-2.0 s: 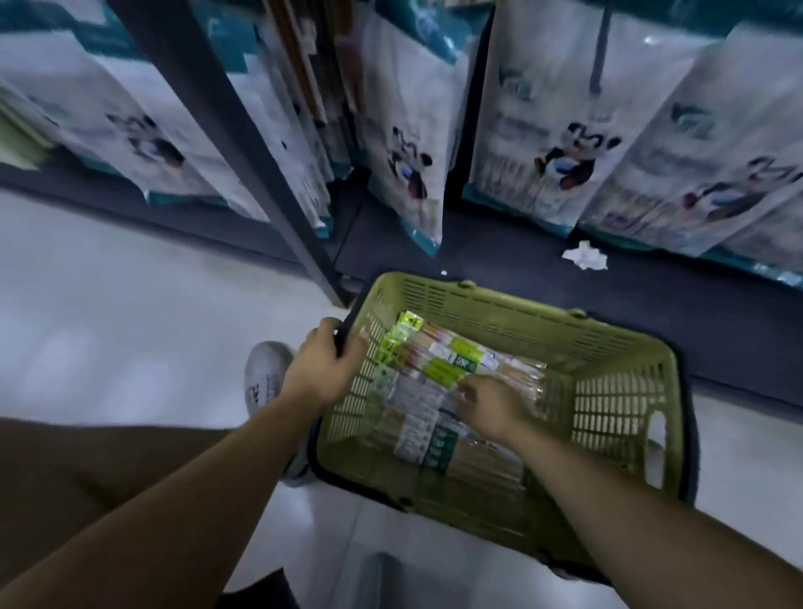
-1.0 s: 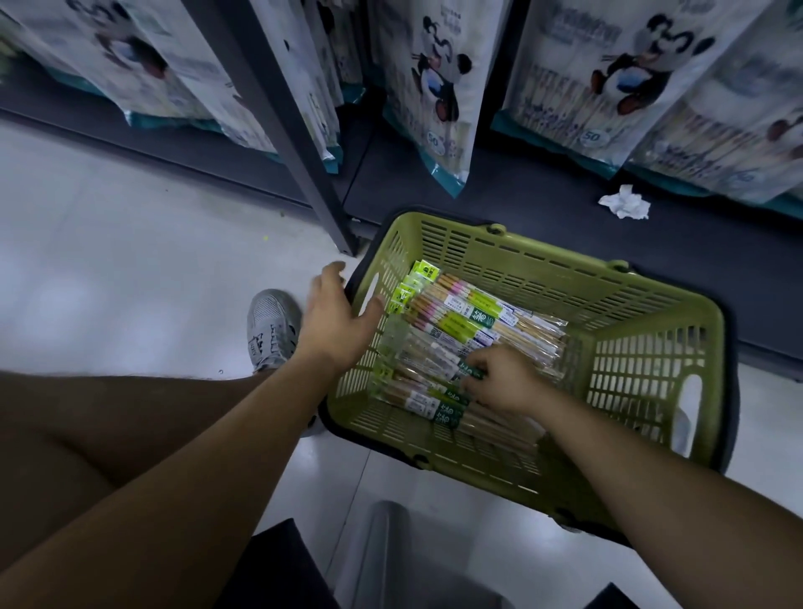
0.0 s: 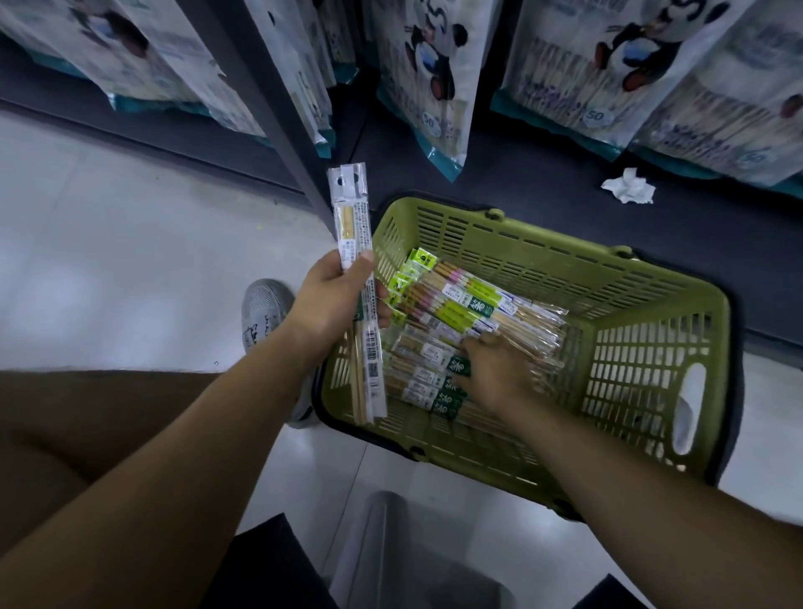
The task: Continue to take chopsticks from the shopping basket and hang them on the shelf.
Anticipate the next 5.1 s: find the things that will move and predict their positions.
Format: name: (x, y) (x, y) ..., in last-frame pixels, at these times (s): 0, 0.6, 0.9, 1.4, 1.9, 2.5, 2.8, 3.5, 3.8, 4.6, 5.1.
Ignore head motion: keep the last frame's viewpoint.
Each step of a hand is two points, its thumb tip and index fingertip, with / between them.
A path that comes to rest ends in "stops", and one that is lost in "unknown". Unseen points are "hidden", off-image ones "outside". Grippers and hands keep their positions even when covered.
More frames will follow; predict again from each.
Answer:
bunch of chopstick packs with dark green labels: (361, 299) (362, 302) (374, 312) (370, 310) (371, 309) (378, 311) (380, 308) (354, 298) (357, 296) (489, 222) hidden
clear chopstick pack with dark green label: hidden hidden hidden hidden hidden hidden hidden (450, 380) (465, 359) (548, 229) hidden
left hand: (368, 252)/(373, 268) (369, 255)/(371, 270) (381, 260)/(387, 264) (390, 269)/(382, 273) (382, 270)/(380, 262) (386, 270)/(392, 266) (392, 265)/(397, 265) (373, 263)/(371, 265) (375, 262)/(372, 263) (571, 107)/(581, 74) unknown
right hand: (450, 376)/(463, 348) (459, 374)/(468, 363) (444, 312)/(451, 300) (449, 301)/(448, 301) (484, 321)/(490, 312) (431, 316)/(439, 306) (389, 300)/(397, 298) (444, 383)/(450, 377) (462, 361)/(460, 349) (534, 196)/(570, 178) unknown

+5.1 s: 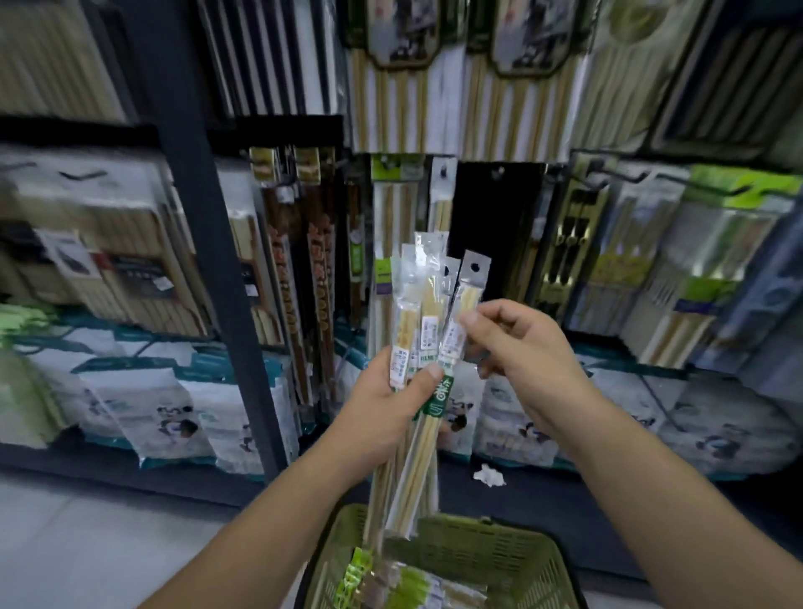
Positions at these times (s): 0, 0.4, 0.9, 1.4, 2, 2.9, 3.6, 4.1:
bunch of chopstick packs with dark green labels: (409, 389) (414, 335) (385, 313) (388, 308) (391, 315) (374, 305) (363, 312) (366, 307)
clear chopstick pack with dark green label: (438, 393) (450, 331) (445, 286) (435, 273) hidden hidden hidden hidden
clear chopstick pack with dark green label: hidden hidden hidden hidden (424, 312) (437, 279) hidden hidden
left hand: (441, 357)/(423, 336) (445, 307)/(446, 287) (404, 284)/(395, 269) (415, 265)/(416, 263) (429, 287)/(423, 268) (406, 276)/(405, 273) (383, 264)/(388, 295) (392, 266)/(399, 265)
right hand: (459, 314)/(460, 327) (474, 202)/(455, 217) (457, 175)/(451, 207) (459, 193)/(452, 209) (447, 186)/(430, 195) (451, 191)/(451, 220) (457, 181)/(445, 200) (454, 185)/(446, 209)

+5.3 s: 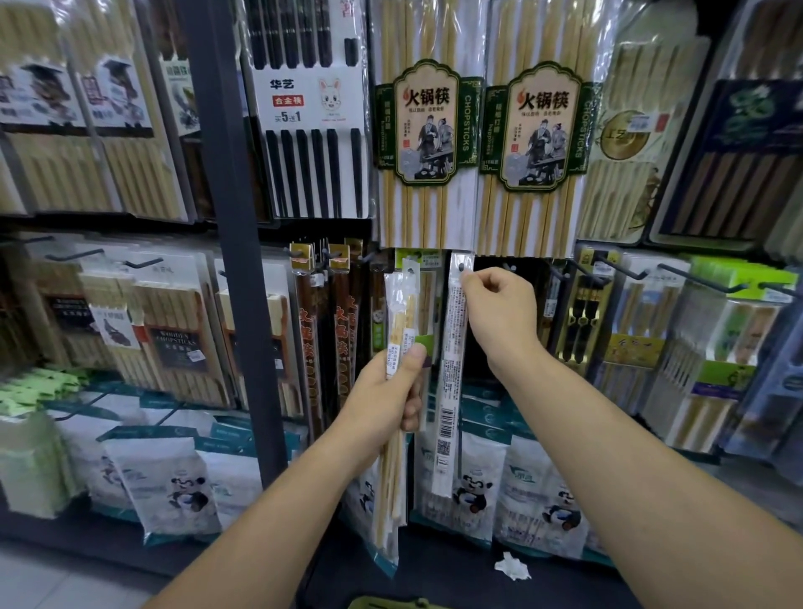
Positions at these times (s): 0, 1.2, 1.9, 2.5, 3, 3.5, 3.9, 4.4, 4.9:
bunch of chopstick packs with dark green labels: (397, 399) (392, 404) (407, 403) (402, 400) (403, 397) (395, 394) (405, 383) (411, 383) (399, 392)
clear chopstick pack with dark green label: hidden (434, 374) (471, 359) hidden hidden hidden hidden hidden hidden
clear chopstick pack with dark green label: hidden hidden hidden (438, 379) (446, 376) (435, 376) (455, 370) hidden hidden
clear chopstick pack with dark green label: hidden hidden hidden hidden hidden hidden hidden (428, 386) (460, 374)
left hand: (423, 344)/(422, 369) (413, 346)/(428, 362) (398, 342)/(437, 349) (416, 350)/(436, 360) (414, 355)/(417, 372) (384, 336)/(410, 360) (417, 334)/(424, 349) (418, 332)/(438, 351) (409, 336)/(427, 360)

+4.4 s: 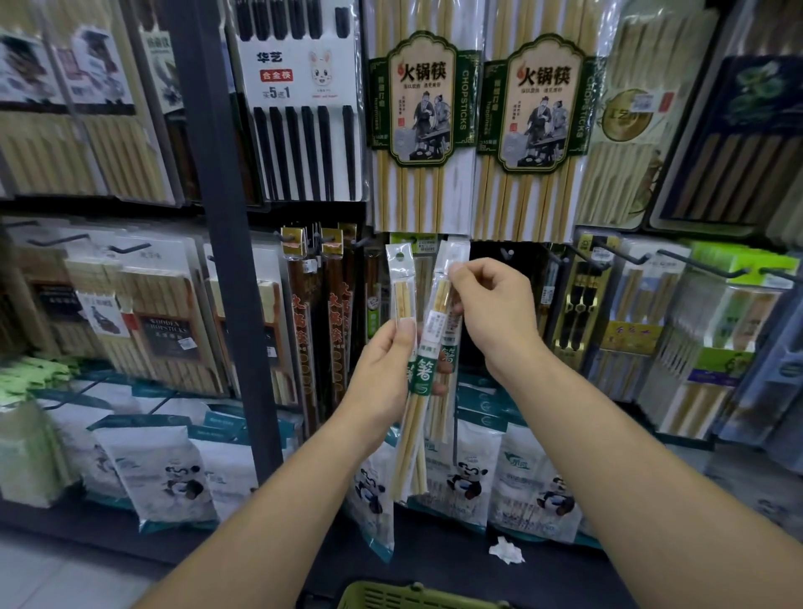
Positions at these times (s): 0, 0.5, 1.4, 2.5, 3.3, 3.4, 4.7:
bunch of chopstick packs with dark green labels: (405, 370) (393, 380) (440, 356) (450, 343) (445, 351) (446, 347) hidden
clear chopstick pack with dark green label: (423, 373) (456, 361) hidden hidden hidden hidden hidden
left hand: (412, 318)/(433, 338) (404, 322)/(422, 347) (453, 305)/(459, 300) (440, 300)/(432, 285) (449, 265)/(444, 248) (450, 262)/(444, 248) outside
right hand: (454, 265)/(448, 287) (463, 261)/(464, 291) (464, 253)/(457, 277) (465, 282)/(468, 282) (464, 276)/(469, 256) (464, 275)/(470, 257) outside

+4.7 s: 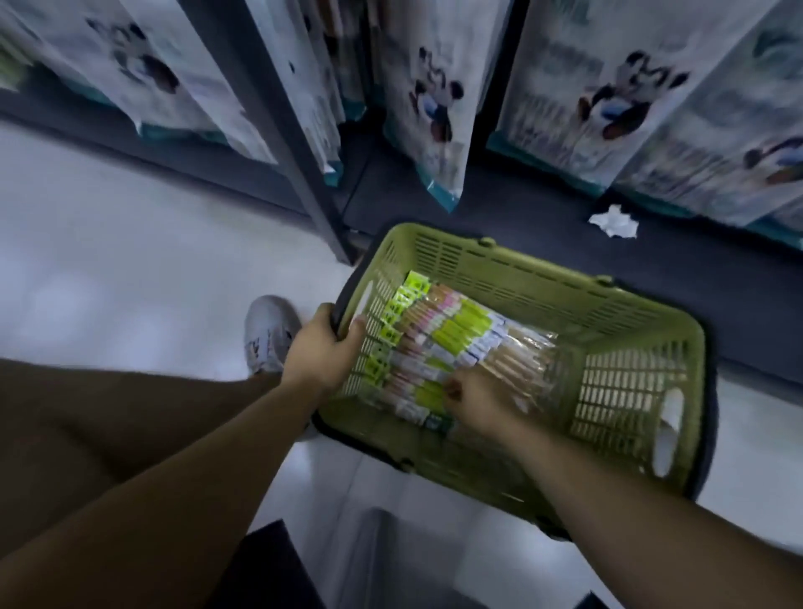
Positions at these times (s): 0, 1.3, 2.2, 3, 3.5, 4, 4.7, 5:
clear chopstick pack with dark green label: hidden hidden hidden (459, 369) (458, 380) (456, 335) (581, 68) hidden
clear chopstick pack with dark green label: hidden hidden (462, 404) (374, 320) (360, 313) (369, 308) (531, 67) hidden
clear chopstick pack with dark green label: hidden hidden (456, 408) (360, 324) (350, 316) (357, 305) (500, 73) hidden
left hand: (361, 316)/(346, 330) (360, 308)/(355, 324) (355, 324)/(326, 293) (364, 291)/(370, 305) (359, 307)/(367, 299) (367, 297)/(374, 288) (567, 76)/outside unknown
right hand: (445, 399)/(450, 400) (428, 423)/(439, 422) (445, 408)/(443, 386) (459, 370)/(459, 359) (460, 386)/(461, 378) (466, 349)/(462, 352) outside unknown

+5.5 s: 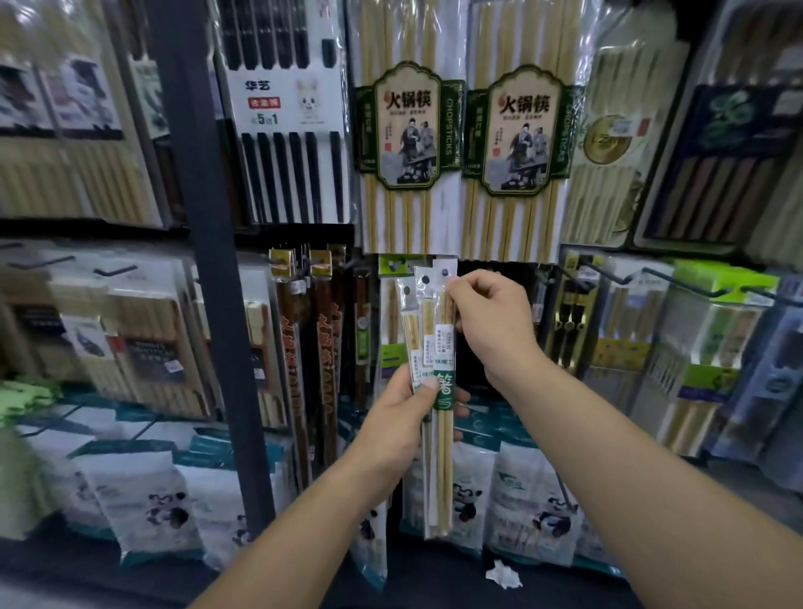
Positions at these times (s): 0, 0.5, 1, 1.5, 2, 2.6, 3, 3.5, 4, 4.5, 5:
clear chopstick pack with dark green label: (444, 392) (441, 376) hidden hidden hidden hidden hidden hidden hidden hidden hidden
clear chopstick pack with dark green label: (428, 389) (407, 397) (422, 392) (429, 388) (437, 364) hidden hidden hidden hidden hidden hidden
clear chopstick pack with dark green label: (417, 392) (394, 398) (407, 392) (414, 393) (413, 389) (434, 385) (437, 364) (442, 354) (435, 374) hidden hidden
left hand: (431, 377)/(443, 358) (409, 370)/(426, 378) (422, 366)/(438, 370) (424, 358)/(443, 365) (425, 355)/(423, 332) (438, 351)/(441, 332) (426, 335)/(418, 327) (441, 318)/(431, 307) (375, 502)/(383, 499) outside outside
right hand: (451, 283)/(446, 305) (451, 287)/(448, 313) (443, 275)/(436, 298) (451, 282)/(445, 303) (460, 292)/(453, 309) (453, 287)/(446, 306) (451, 310)/(454, 326) (448, 335)/(456, 310) (443, 548)/(439, 559) outside outside

